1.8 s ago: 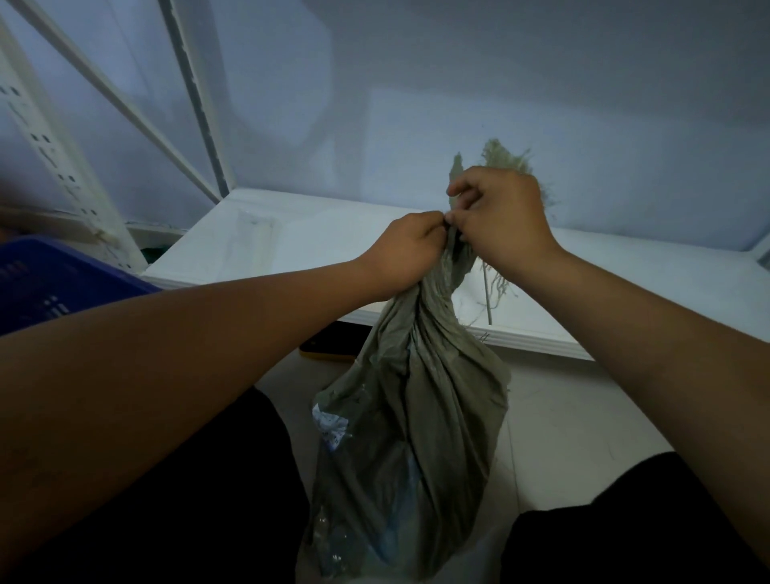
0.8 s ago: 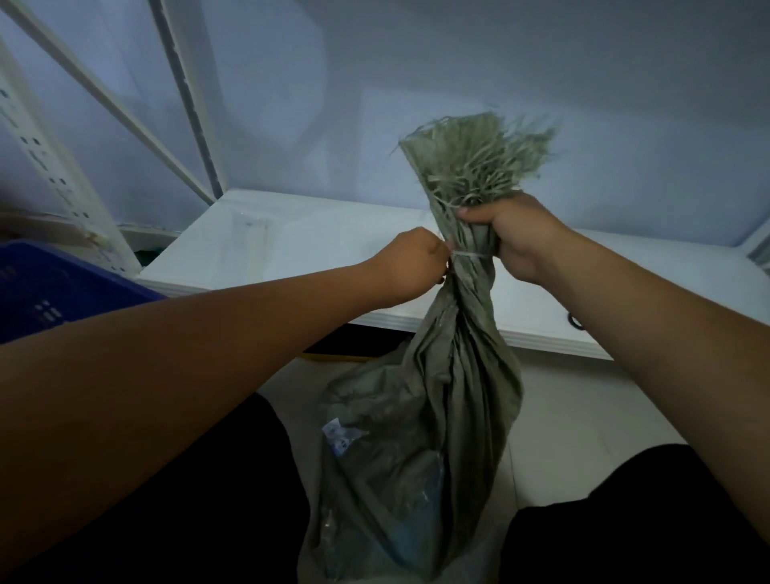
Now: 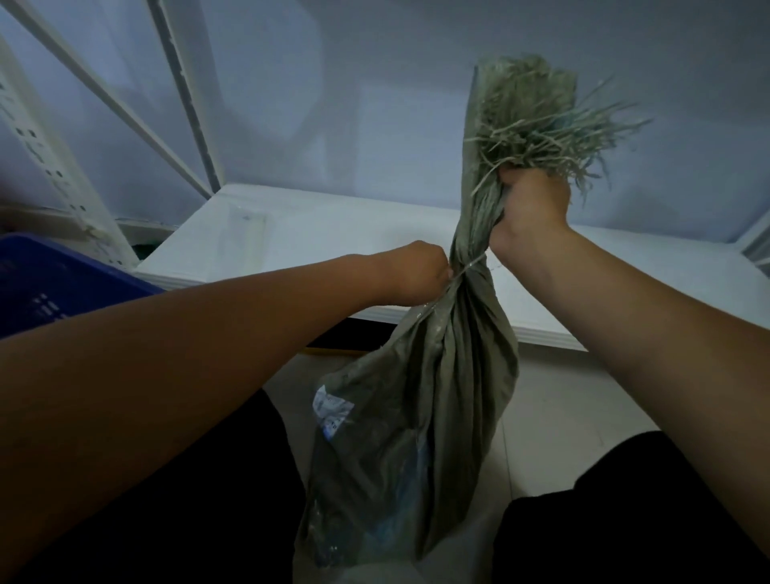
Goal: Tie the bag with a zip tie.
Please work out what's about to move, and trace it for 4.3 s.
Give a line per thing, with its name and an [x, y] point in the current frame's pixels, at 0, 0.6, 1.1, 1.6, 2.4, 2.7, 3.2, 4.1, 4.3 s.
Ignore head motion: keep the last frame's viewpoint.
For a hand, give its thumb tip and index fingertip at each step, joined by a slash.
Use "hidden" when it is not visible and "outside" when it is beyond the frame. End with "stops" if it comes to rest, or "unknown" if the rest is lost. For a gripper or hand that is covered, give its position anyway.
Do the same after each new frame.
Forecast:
white zip tie: [467, 267] [455, 295] [456, 307] [482, 307] [454, 267] [454, 279] [451, 276] [452, 289] [451, 295]
left hand: [447, 265]/[423, 285] [442, 287]/[434, 310] [440, 312]/[427, 320] [472, 313]/[468, 324] [445, 271]/[441, 279] [438, 273]/[433, 281] [434, 273]/[436, 283] [435, 283]/[427, 292] [434, 288]/[419, 297]
right hand: [494, 183]/[498, 159] [431, 207]/[428, 196] [461, 208]/[450, 191] [430, 205]/[426, 197] [469, 260]/[454, 270] [473, 283]/[454, 280] [444, 266]/[432, 269] [440, 258]/[445, 254] [441, 256]/[441, 253]

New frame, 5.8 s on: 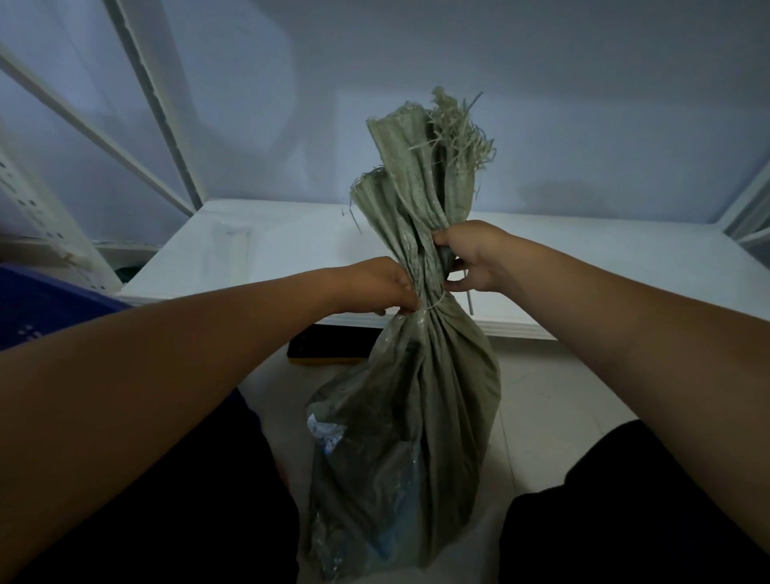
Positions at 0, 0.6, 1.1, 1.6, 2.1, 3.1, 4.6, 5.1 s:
green woven sack: [415, 391] [416, 385] [420, 384] [412, 383] [415, 382] [405, 382] [401, 372] [399, 372]
white zip tie: [433, 302] [437, 299] [439, 295] [432, 297] [437, 289] [417, 259] [419, 235] [409, 246]
left hand: [415, 303]/[403, 310] [417, 295]/[400, 301] [419, 301]/[404, 306] [417, 302]/[402, 310] [426, 299]/[422, 309] [406, 260]/[402, 276] [402, 241]/[405, 250] [398, 253]/[403, 261]
right hand: [433, 245]/[424, 245] [412, 244]/[414, 228] [429, 229]/[432, 209] [424, 225]/[430, 206] [404, 224]/[411, 221] [422, 263]/[424, 284] [414, 255]/[414, 247] [404, 243]/[427, 262]

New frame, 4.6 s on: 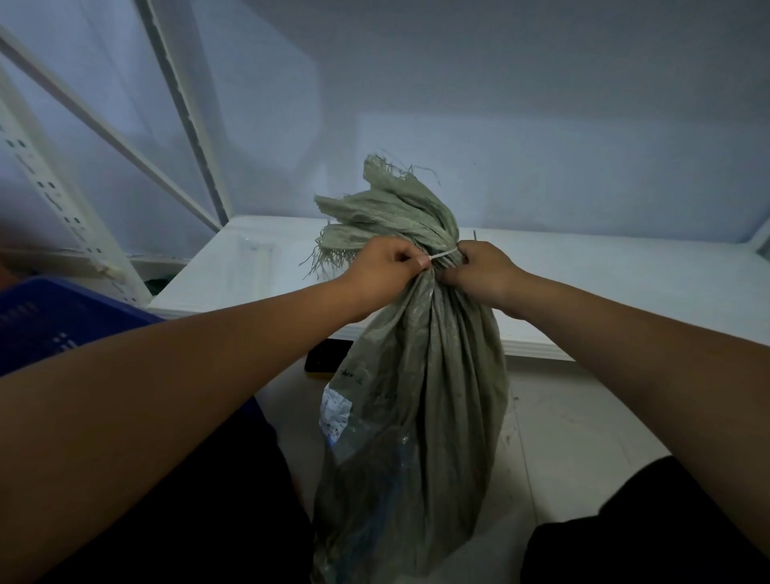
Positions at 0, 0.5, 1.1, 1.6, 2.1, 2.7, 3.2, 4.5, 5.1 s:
green woven sack: [421, 391] [419, 391] [419, 401] [422, 397] [422, 399] [421, 398] [420, 399] [428, 430] [430, 412]
white zip tie: [440, 254] [431, 265] [430, 275] [435, 283] [432, 286] [436, 284] [440, 276] [465, 278] [430, 245]
left hand: [424, 260]/[427, 269] [419, 272]/[425, 280] [418, 283]/[424, 289] [423, 284]/[430, 293] [421, 293]/[423, 301] [428, 292]/[428, 301] [432, 283]/[432, 294] [462, 270]/[457, 277] [425, 256]/[430, 254]
right hand: [435, 274]/[435, 265] [426, 262]/[448, 281] [428, 270]/[464, 290] [432, 283]/[471, 292] [429, 286]/[464, 294] [438, 282]/[464, 292] [434, 276]/[436, 291] [448, 277]/[463, 303] [439, 240]/[461, 261]

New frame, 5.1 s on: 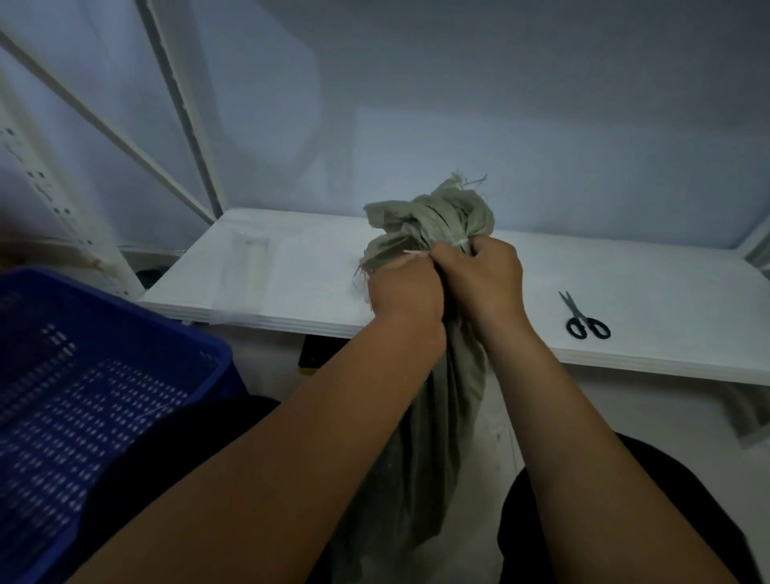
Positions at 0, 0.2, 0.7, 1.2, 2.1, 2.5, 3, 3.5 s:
green woven sack: [427, 415] [437, 425] [407, 382] [406, 378] [400, 379] stops
white zip tie: [431, 250] [439, 257] [401, 247] [397, 238] [381, 236] [379, 238] [386, 235] [387, 231]
left hand: [426, 261]/[430, 259] [438, 264]/[446, 264] [389, 244]/[406, 248] [379, 231]/[397, 240] [366, 234]/[383, 240] [367, 240]/[384, 245] [375, 236]/[392, 244] [381, 228]/[393, 246]
right hand: [440, 246]/[462, 268] [445, 254]/[472, 277] [402, 241]/[420, 266] [399, 233]/[409, 264] [404, 239]/[410, 242] [403, 244]/[402, 240] [404, 227]/[414, 255] [394, 227]/[413, 263]

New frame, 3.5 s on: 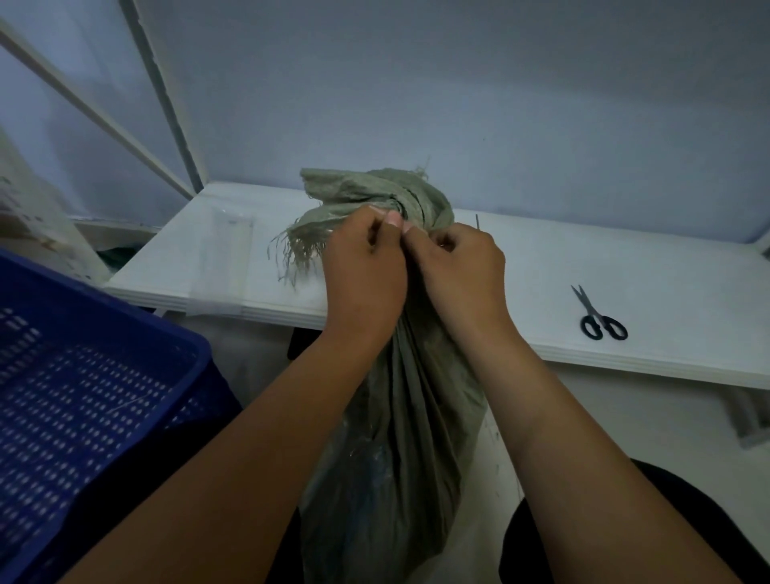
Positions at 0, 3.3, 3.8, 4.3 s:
green woven sack: [407, 397] [400, 450] [384, 431] [376, 430]
left hand: [389, 213]/[403, 236] [505, 260]/[497, 290] [398, 206]/[419, 229] [376, 187]/[394, 203]

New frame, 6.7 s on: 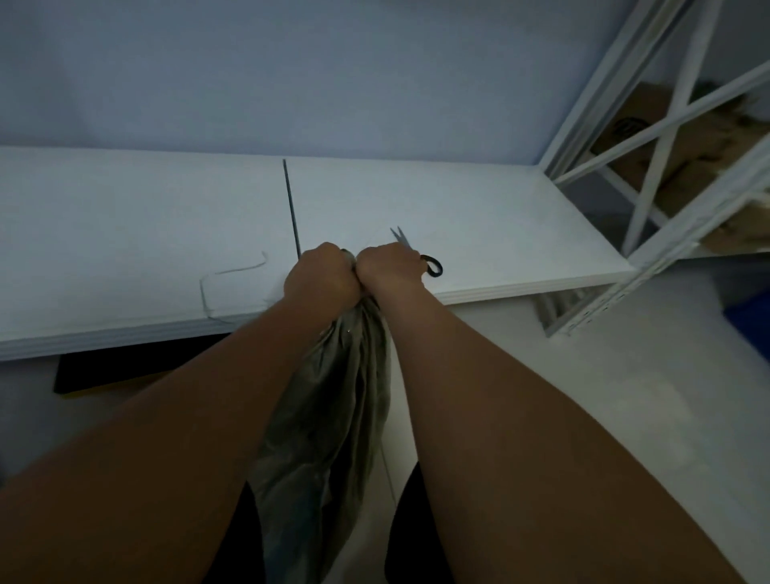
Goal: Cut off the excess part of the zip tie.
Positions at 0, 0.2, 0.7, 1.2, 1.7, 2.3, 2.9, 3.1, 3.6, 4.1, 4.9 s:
green woven sack: [331, 415] [329, 412] [336, 413] [333, 413] [334, 412] [270, 424] [120, 503] [104, 506] [122, 475] [131, 449] [114, 459]
white zip tie: hidden hidden hidden hidden hidden [270, 244] [135, 188] [98, 170] [139, 187] [140, 167] [156, 186]
black-handled scissors: [416, 254] [416, 254] [399, 251] [382, 248] [352, 241] [306, 231] [175, 236] [168, 236] [165, 204] [148, 229] [138, 257]
left hand: [349, 277]/[346, 285] [345, 280]/[342, 286] [350, 285]/[344, 290] [347, 290]/[346, 292] [349, 287]/[338, 292] [276, 255]/[266, 264] [89, 273]/[71, 277] [78, 269]/[34, 270] [120, 292]/[133, 227] [126, 240]/[97, 237] [117, 261]/[112, 226]
right hand: [367, 258]/[382, 260] [359, 262]/[361, 272] [369, 260]/[369, 255] [373, 270]/[377, 266] [364, 269]/[372, 265] [271, 244]/[294, 254] [134, 278]/[130, 280] [111, 270]/[125, 292] [92, 218]/[121, 260] [85, 246]/[150, 277] [80, 278]/[158, 290]

